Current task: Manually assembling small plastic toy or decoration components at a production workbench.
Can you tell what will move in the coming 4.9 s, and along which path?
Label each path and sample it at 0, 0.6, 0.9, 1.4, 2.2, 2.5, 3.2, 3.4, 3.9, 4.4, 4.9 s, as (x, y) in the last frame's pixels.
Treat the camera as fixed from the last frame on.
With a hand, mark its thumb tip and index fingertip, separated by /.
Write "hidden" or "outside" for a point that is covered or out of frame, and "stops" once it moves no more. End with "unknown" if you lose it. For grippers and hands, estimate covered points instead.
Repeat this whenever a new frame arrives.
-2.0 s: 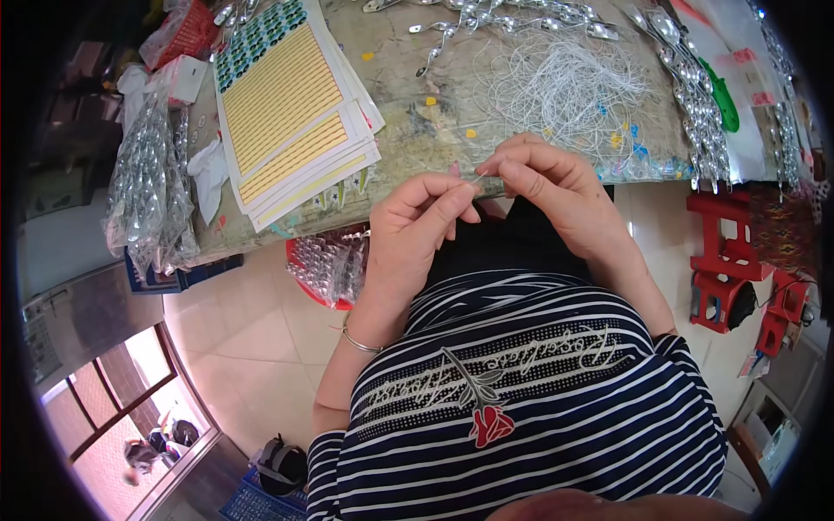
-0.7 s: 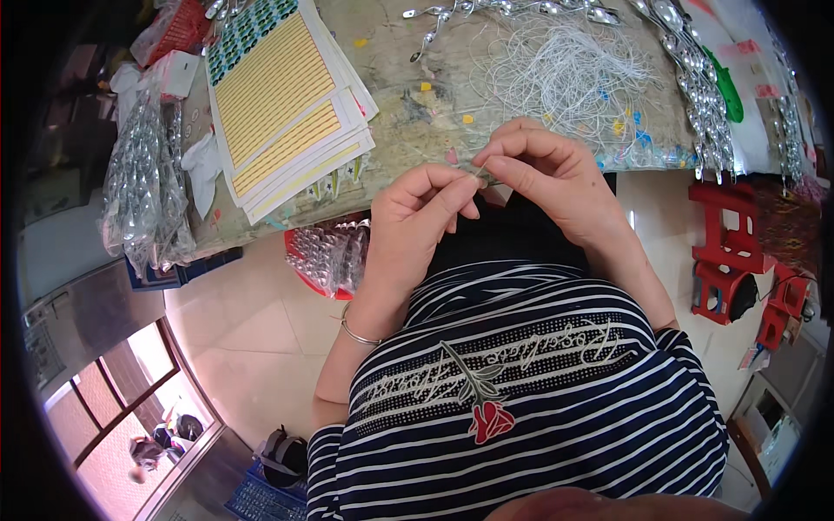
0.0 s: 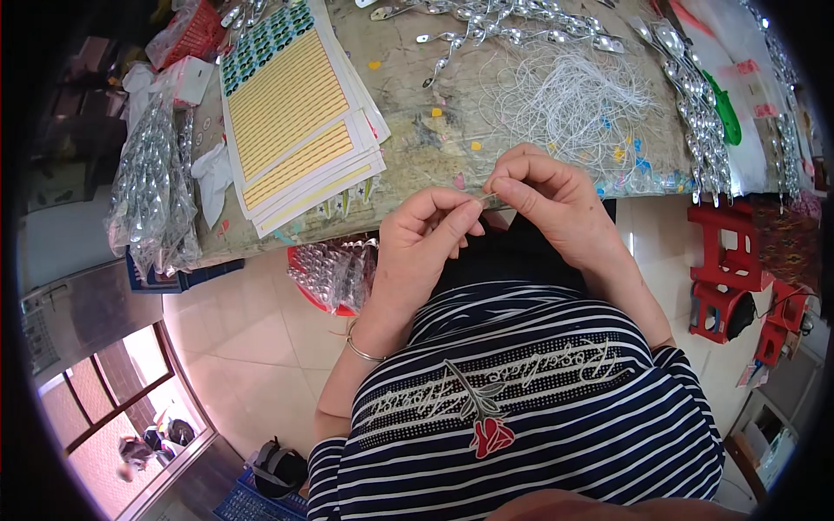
thin white string: (486, 197) (481, 193) (494, 204) (493, 201) (491, 203) (490, 207) (502, 196) (511, 192) (472, 195) stops
left hand: (471, 208)/(477, 204) (466, 209)/(472, 203) (471, 210)/(474, 206) (478, 211)/(483, 211) (471, 211)/(481, 216) (474, 214)/(485, 221) (472, 218)/(474, 207) (473, 213)/(475, 202) (467, 210)/(473, 201) (462, 205)/(466, 203) (468, 213)/(471, 214)
right hand: (501, 186)/(493, 190) (512, 184)/(491, 182) (507, 219)/(491, 179) (505, 214)/(492, 186) (503, 212)/(490, 189) (501, 208)/(489, 195) (533, 180)/(535, 181) (543, 175)/(537, 189) (490, 216)/(488, 203) (489, 206)/(488, 201) (482, 196)/(488, 200)

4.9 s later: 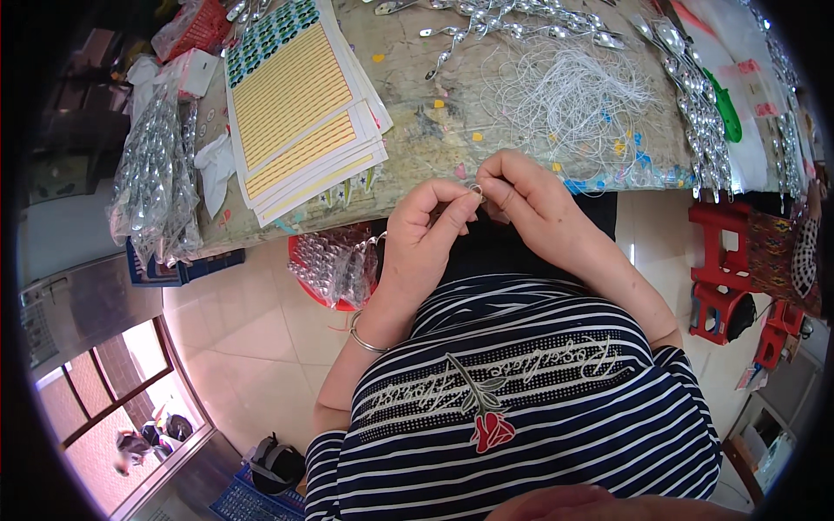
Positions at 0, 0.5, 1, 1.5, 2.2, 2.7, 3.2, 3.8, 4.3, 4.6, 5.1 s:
twisted silver spiral rod: (380, 237) (379, 237) (378, 236) (378, 236) (372, 237) (375, 236) (376, 235) (357, 254) (363, 278) (414, 237) (262, 78)
thin white string: (477, 189) (472, 194) (467, 188) (467, 188) (474, 190) (478, 194) (490, 192) (543, 175) (521, 187) hidden hidden
left hand: (470, 202)/(473, 204) (468, 203)/(473, 204) (464, 197)/(466, 197) (468, 206)/(468, 201) (464, 199)/(469, 199) (471, 206)/(474, 202) (475, 208)/(477, 204) (486, 229)/(493, 224) (484, 236)/(490, 212) (427, 253)/(427, 244) (271, 158)/(274, 154)
right hand: (484, 186)/(490, 191) (475, 181)/(469, 182) (490, 198)/(482, 187) (489, 202)/(489, 189) (486, 190)/(483, 189) (485, 209)/(476, 192) (502, 171)/(492, 181) (621, 88)/(615, 101) (577, 89)/(572, 103) (607, 44)/(599, 51) (468, 63)/(449, 41)

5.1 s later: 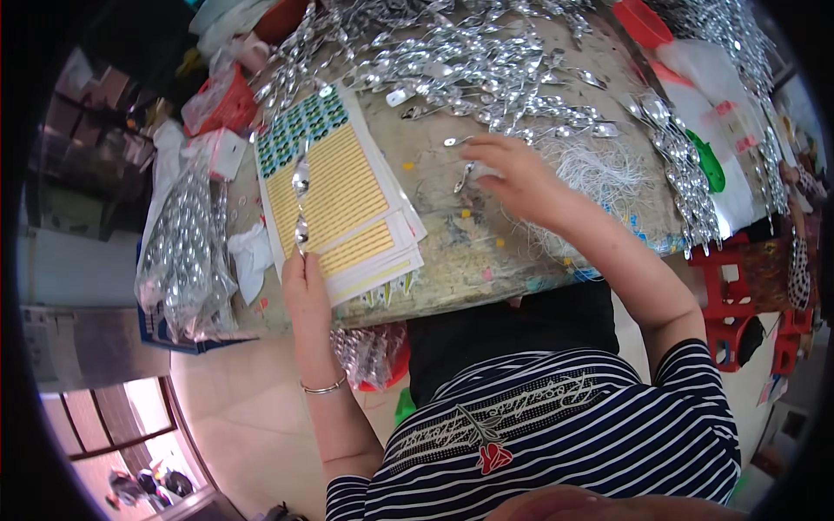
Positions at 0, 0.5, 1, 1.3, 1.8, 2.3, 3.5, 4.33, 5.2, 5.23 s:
twisted silver spiral rod: (301, 180) (303, 163) (305, 198) stops
twisted silver spiral rod: (500, 135) (499, 129) (493, 206) (432, 238) (420, 279) (438, 245) (512, 261) (469, 251) stops
thin white string: hidden hidden hidden hidden hidden (515, 194) (536, 256) (577, 244) (495, 265) (494, 268)
left hand: (310, 256)/(311, 251) (295, 206)/(286, 192) (410, 198)/(402, 168) (388, 173)/(383, 145) (423, 233)/(422, 206) (448, 254)/(455, 249) (518, 281)/(523, 263) (489, 265)/(493, 259) (489, 268)/(489, 263) (488, 271)/(488, 266)
right hand: (487, 174)/(470, 153) (492, 167)/(479, 158) (503, 230)/(486, 211) (492, 327)/(462, 316) (504, 190)/(508, 176) (519, 174)/(523, 181) (541, 260)/(541, 264) (661, 191)/(652, 194) (500, 276)/(492, 256) (502, 277)/(495, 262)

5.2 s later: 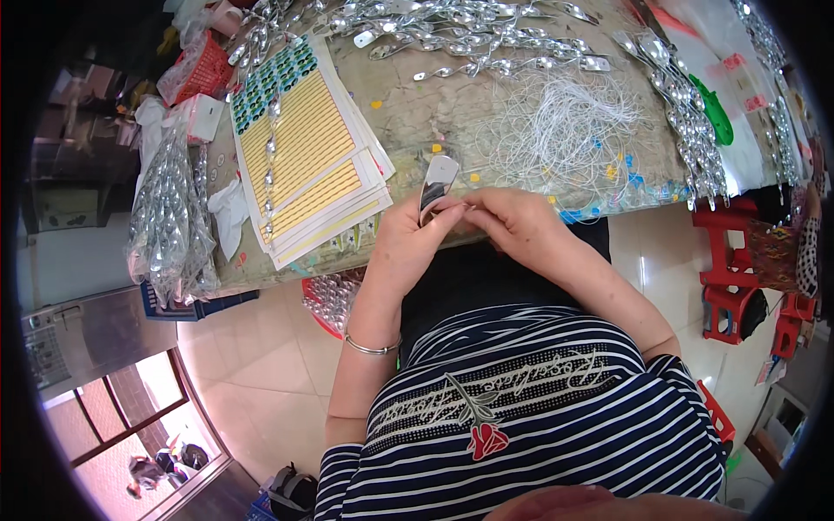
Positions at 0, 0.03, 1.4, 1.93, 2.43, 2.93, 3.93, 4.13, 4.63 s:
twisted silver spiral rod: (437, 189) (436, 190) (457, 195) (464, 198) (468, 214) (460, 241) (428, 241) (415, 246) hidden
thin white string: (465, 204) (465, 207) (481, 172) (479, 183) (481, 181) (482, 198) (471, 209) (486, 200) (481, 209)
left hand: (458, 207)/(459, 202) (457, 210)/(459, 206) (465, 217)/(464, 190) (472, 226)/(467, 191) (473, 243)/(466, 187) (473, 257)/(476, 210) (433, 223)/(439, 215) (417, 226)/(425, 220) (466, 221)/(476, 214)
right hand: (471, 216)/(462, 195) (473, 217)/(466, 201) (506, 179)/(501, 178) (492, 193)/(490, 191) (491, 199)/(492, 196) (490, 183)/(483, 189) (512, 207)/(508, 201) (551, 188)/(548, 186) (495, 203)/(494, 201)

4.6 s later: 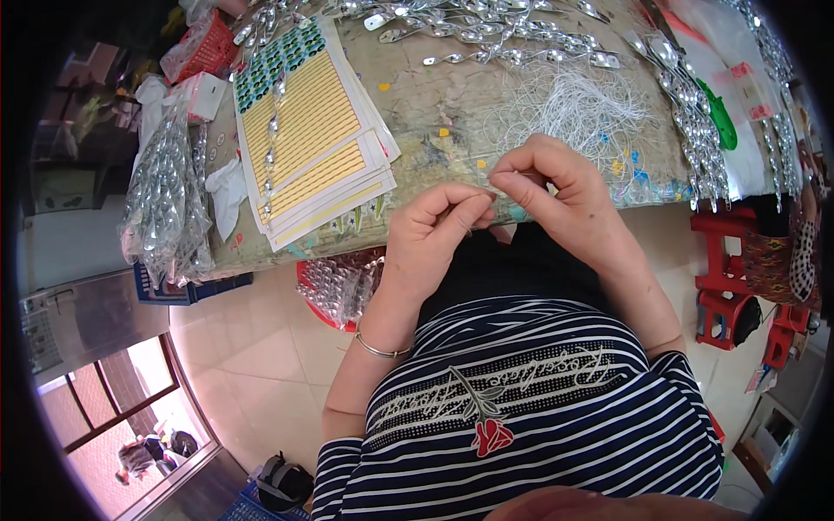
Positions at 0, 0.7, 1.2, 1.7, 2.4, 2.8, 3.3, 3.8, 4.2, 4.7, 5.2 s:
thin white string: (493, 190) (514, 182) (503, 190) (505, 196) (499, 195) (499, 192) (503, 197) (502, 201) (502, 202) (511, 192) (478, 200)
right hand: (507, 185)/(506, 183) (545, 145)/(539, 148) (514, 182)/(509, 183) (517, 174)/(507, 176) (508, 186)/(499, 188) (511, 184)/(501, 185) (518, 182)/(505, 187) (519, 197)/(507, 197) (515, 201)/(512, 199) (545, 171)/(540, 180) (500, 218)/(496, 210)

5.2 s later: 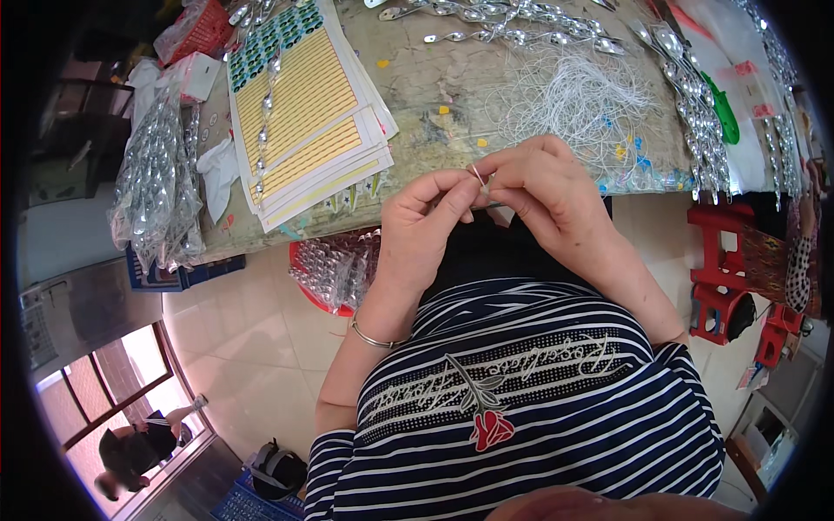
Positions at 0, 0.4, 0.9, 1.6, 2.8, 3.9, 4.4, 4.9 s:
thin white string: (480, 177) (480, 174) (478, 179) (476, 178) (471, 175) (470, 178) (474, 176) (554, 164)
left hand: (472, 188)/(478, 181) (470, 185)/(473, 179) (477, 191)/(478, 194) (472, 195)/(472, 193) (467, 188)/(473, 188) (470, 195)/(472, 187) (464, 196)/(469, 186) (480, 214)/(487, 210)
right hand: (503, 196)/(499, 188) (494, 192)/(496, 183) (485, 169)/(482, 178) (496, 187)/(490, 181) (489, 180)/(488, 179) (486, 180)/(477, 177) (487, 167)/(479, 170) (637, 87)/(626, 95)

